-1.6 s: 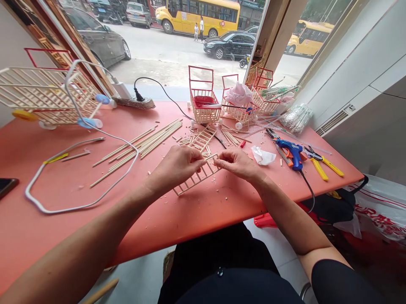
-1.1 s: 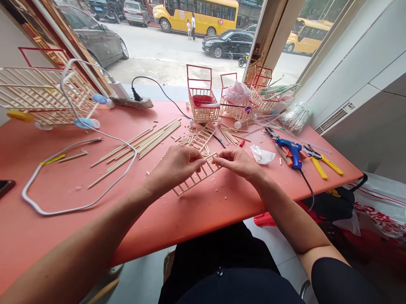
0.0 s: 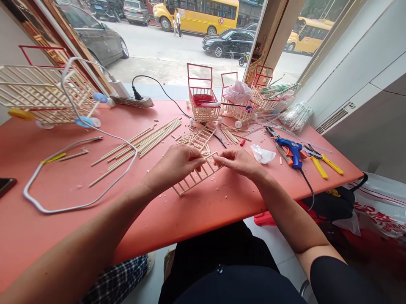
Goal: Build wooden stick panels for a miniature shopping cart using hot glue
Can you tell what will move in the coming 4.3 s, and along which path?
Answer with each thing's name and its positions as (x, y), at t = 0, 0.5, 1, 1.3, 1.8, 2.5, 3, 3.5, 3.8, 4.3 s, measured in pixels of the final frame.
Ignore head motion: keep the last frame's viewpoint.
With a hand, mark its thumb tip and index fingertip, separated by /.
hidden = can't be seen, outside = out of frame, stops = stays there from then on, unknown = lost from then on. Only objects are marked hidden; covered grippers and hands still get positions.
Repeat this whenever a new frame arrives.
ladder-shaped wooden stick panel: (197, 176) (207, 188) stops
ladder-shaped wooden stick panel: (202, 138) (202, 138) (202, 138) (202, 138) (202, 138) (201, 138) (201, 139) (199, 140) (202, 139) (205, 170)
left hand: (207, 161)/(201, 172) (212, 174)/(212, 178) (190, 150)/(192, 154) (191, 157)/(197, 158) (191, 163)/(193, 166) (198, 154)/(194, 143) (193, 151)/(191, 137) (187, 150)/(185, 132) (191, 146)/(185, 133) (186, 183)/(185, 166)
right hand: (211, 160)/(218, 168) (224, 154)/(226, 160) (223, 156)/(226, 162) (219, 161)/(223, 168) (220, 166)/(223, 173) (222, 168)/(223, 175) (222, 166)/(225, 173) (225, 159)/(227, 167) (230, 151)/(228, 153) (233, 141)/(230, 145)

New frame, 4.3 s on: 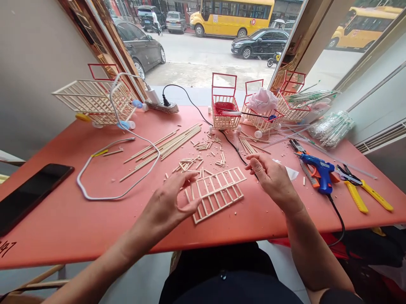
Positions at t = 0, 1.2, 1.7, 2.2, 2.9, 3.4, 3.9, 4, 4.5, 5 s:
ladder-shaped wooden stick panel: (218, 183) (217, 198) stops
black smartphone: (32, 194) (32, 194) (32, 194) (37, 185) stops
left hand: (198, 194)/(199, 176) (184, 203)/(182, 184) unknown
right hand: (250, 157)/(246, 159) (241, 167)/(239, 174) (241, 168)/(240, 176) (241, 168)/(240, 176) (241, 167)/(241, 176) (236, 173)/(235, 178) (236, 174)/(235, 180) (240, 172)/(237, 176) (242, 176)/(239, 177) (240, 182)/(241, 186)

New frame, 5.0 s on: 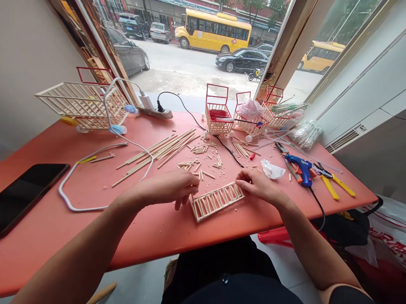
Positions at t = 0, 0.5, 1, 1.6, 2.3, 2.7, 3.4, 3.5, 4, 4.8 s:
ladder-shaped wooden stick panel: (218, 203) (218, 203) (218, 203) (218, 203) (218, 203) (218, 203) (219, 204) (219, 203) (218, 202) (226, 212)
ladder-shaped wooden stick panel: (218, 198) (237, 168) (236, 168) (222, 193) (231, 178) (239, 157) (228, 152) (229, 153) (240, 161) (243, 170)
left hand: (196, 191)/(189, 198) (203, 165)/(208, 158) (197, 165)/(195, 171) (194, 166)/(198, 169) (197, 168)/(202, 171) (210, 175)/(213, 180) (212, 192)/(207, 197) (213, 192)/(210, 196) (207, 197)/(207, 200) (216, 217)/(219, 209)
right hand: (236, 181)/(237, 185) (256, 166)/(257, 172) (253, 164)/(255, 171) (236, 174)/(240, 182) (243, 164)/(250, 168) (250, 146)/(256, 150) (240, 142)/(245, 147) (241, 143)/(245, 147) (253, 147)/(256, 153) (257, 155)/(257, 160)

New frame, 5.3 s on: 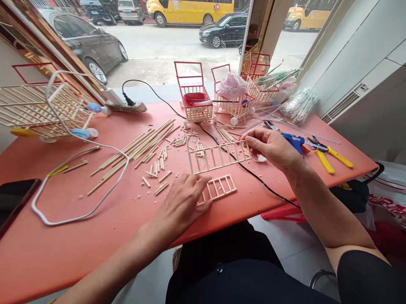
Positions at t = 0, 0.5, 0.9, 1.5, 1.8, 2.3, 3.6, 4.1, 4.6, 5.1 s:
ladder-shaped wooden stick panel: (219, 157) (216, 157) (196, 148) (190, 149) stops
blue hot glue gun: (295, 141) (295, 141) (295, 141) (295, 141) (295, 141) (295, 141) (295, 141) (294, 142) (281, 130) (202, 162)
short wooden stick: hidden hidden hidden hidden hidden hidden (178, 166) (180, 168) (172, 167) (169, 166)
left hand: (206, 196)/(211, 179) (205, 193)/(208, 182) (170, 157)/(170, 161) (160, 155)/(164, 158) (166, 157)/(170, 160) (171, 159)/(174, 162) (179, 162)/(178, 169) (180, 162)/(176, 164) (174, 160)/(168, 162) (173, 162)/(167, 164)
right hand: (240, 138)/(242, 143) (233, 139)/(238, 143) (215, 133)/(216, 136) (224, 116)/(222, 118) (224, 132)/(226, 133) unknown

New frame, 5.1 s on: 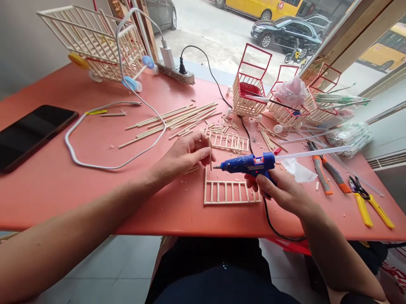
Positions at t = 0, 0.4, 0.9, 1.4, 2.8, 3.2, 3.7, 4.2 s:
blue hot glue gun: (252, 165) (240, 166) (238, 171) (243, 170) (267, 163) stops
short wooden stick: (211, 155) (211, 154) (207, 154) (204, 159) (204, 142) stops
left hand: (217, 152)/(210, 152) (217, 152)/(210, 151) (213, 160)/(206, 155) (214, 152)/(204, 153) (202, 138)/(200, 138) (201, 138)/(199, 137) (208, 139)/(200, 137) (205, 137)/(200, 138)
right hand: (253, 177)/(247, 183) (244, 176)/(248, 189) (242, 181)/(247, 193) (249, 180)/(251, 192) (259, 173)/(255, 179) stops

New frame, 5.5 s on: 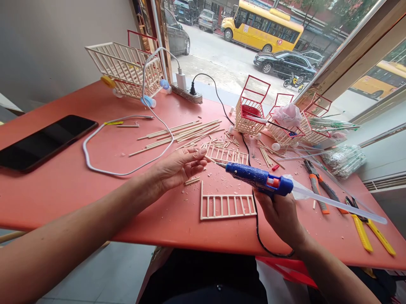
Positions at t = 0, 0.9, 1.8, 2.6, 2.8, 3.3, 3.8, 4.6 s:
ladder-shaped wooden stick panel: (228, 207) (228, 207) (228, 207) (228, 207) (228, 207) (228, 207) (229, 207) (218, 207)
blue hot glue gun: (263, 180) (263, 179) (242, 189) (239, 192) (239, 193) (239, 194) (265, 177) (331, 197)
short wooden stick: (206, 156) (206, 157) (200, 169) (201, 177) (201, 178) (199, 181) (199, 185) (199, 189)
left hand: (210, 153)/(203, 153) (204, 153)/(204, 153) (210, 171)/(206, 165) (205, 179)/(207, 177) (204, 183)/(206, 178) (198, 186)/(204, 182) (198, 187)/(206, 189) (204, 186)/(205, 184)
right hand: (257, 189)/(255, 193) (257, 188)/(256, 194) (242, 197)/(256, 209) (238, 202)/(249, 211) (238, 202)/(251, 213) (238, 203)/(247, 211) (265, 187)/(260, 197) (337, 186)/(329, 202)

